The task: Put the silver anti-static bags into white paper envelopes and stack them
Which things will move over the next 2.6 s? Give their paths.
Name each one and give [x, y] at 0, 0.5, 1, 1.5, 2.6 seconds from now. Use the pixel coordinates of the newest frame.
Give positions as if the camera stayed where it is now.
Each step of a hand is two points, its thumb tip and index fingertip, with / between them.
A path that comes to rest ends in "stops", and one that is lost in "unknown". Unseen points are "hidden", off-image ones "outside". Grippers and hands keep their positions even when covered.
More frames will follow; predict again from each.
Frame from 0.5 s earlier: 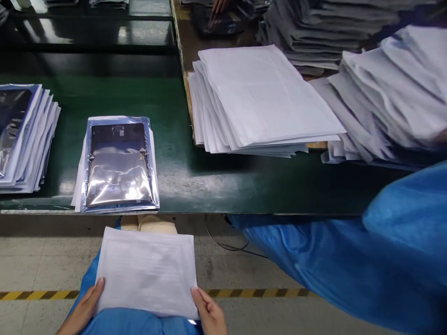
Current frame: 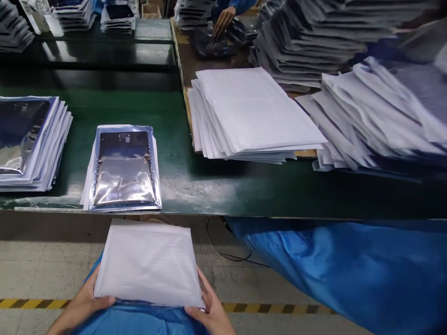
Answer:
white paper envelope: [149, 263] [153, 254] [165, 264] [309, 123] [263, 105]
left hand: [114, 295]/[114, 265] [126, 277]/[124, 289] [125, 284]/[130, 271] [118, 187]/[137, 189] [92, 187]/[87, 192]
right hand: [188, 307]/[189, 268] [187, 283]/[190, 296] [201, 280]/[198, 266] [348, 175]/[344, 162] [140, 178]/[141, 178]

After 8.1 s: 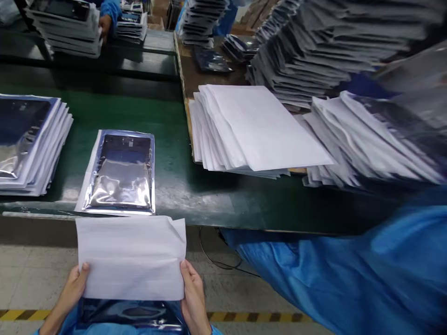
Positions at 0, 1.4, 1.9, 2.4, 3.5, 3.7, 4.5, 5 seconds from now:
silver anti-static bag: [131, 314] [152, 300] [162, 305] [172, 311] hidden hidden hidden hidden
white paper envelope: [131, 258] [135, 266] [135, 265] [143, 269] [132, 257] [132, 257] [91, 284] [266, 110]
left hand: [95, 260]/[97, 267] [105, 288]/[103, 278] [106, 259]/[105, 255] [113, 258]/[109, 252] [109, 251]/[107, 251] [108, 250]/[106, 251] unknown
right hand: [184, 260]/[173, 258] [194, 286]/[191, 278] [178, 290]/[173, 285] [196, 303]/[193, 311] [186, 258]/[184, 256] [188, 261]/[187, 259] [139, 286]/[133, 286] [302, 119]/[311, 114]

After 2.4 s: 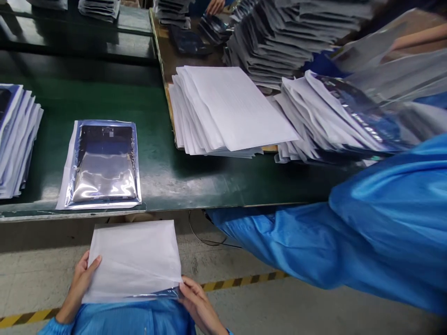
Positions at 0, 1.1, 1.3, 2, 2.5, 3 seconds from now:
white paper envelope: [134, 261] [123, 251] [122, 251] [76, 285] [234, 94] [234, 103]
right hand: [185, 283]/[182, 290] [173, 243]/[172, 242] [175, 247]/[175, 244] [125, 278]/[120, 279] [264, 101]/[272, 96] [152, 176]/[157, 165]

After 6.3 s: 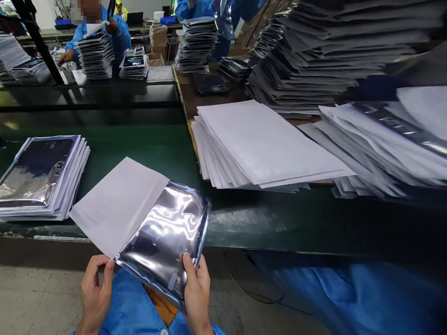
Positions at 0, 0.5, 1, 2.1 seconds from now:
silver anti-static bag: [168, 240] [159, 255] [154, 319] outside
white paper envelope: [119, 205] [104, 231] [137, 256] [158, 309]
left hand: [111, 262]/[114, 263] [93, 264]/[103, 256] [111, 278]/[114, 264] [121, 319]/[123, 310]
right hand: [187, 254]/[183, 252] [161, 276]/[166, 257] [205, 263]/[194, 258] outside

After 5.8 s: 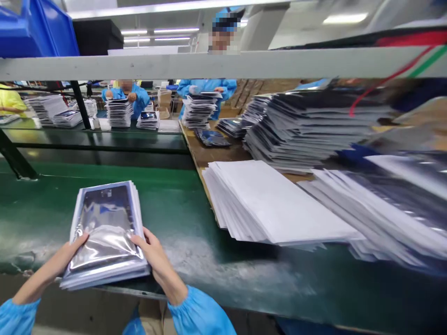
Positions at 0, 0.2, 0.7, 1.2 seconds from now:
stack of silver bags and envelopes: [107, 237] [140, 252] [153, 258] [153, 258]
silver anti-static bag: [105, 228] [140, 242] [151, 245] [150, 243]
left hand: [90, 232]/[93, 246] [120, 244]/[126, 254] [125, 240]/[122, 250] [129, 232]/[123, 242]
right hand: [132, 237]/[131, 228] [170, 260]/[168, 248] [190, 266]/[192, 258] [189, 252]/[190, 254]

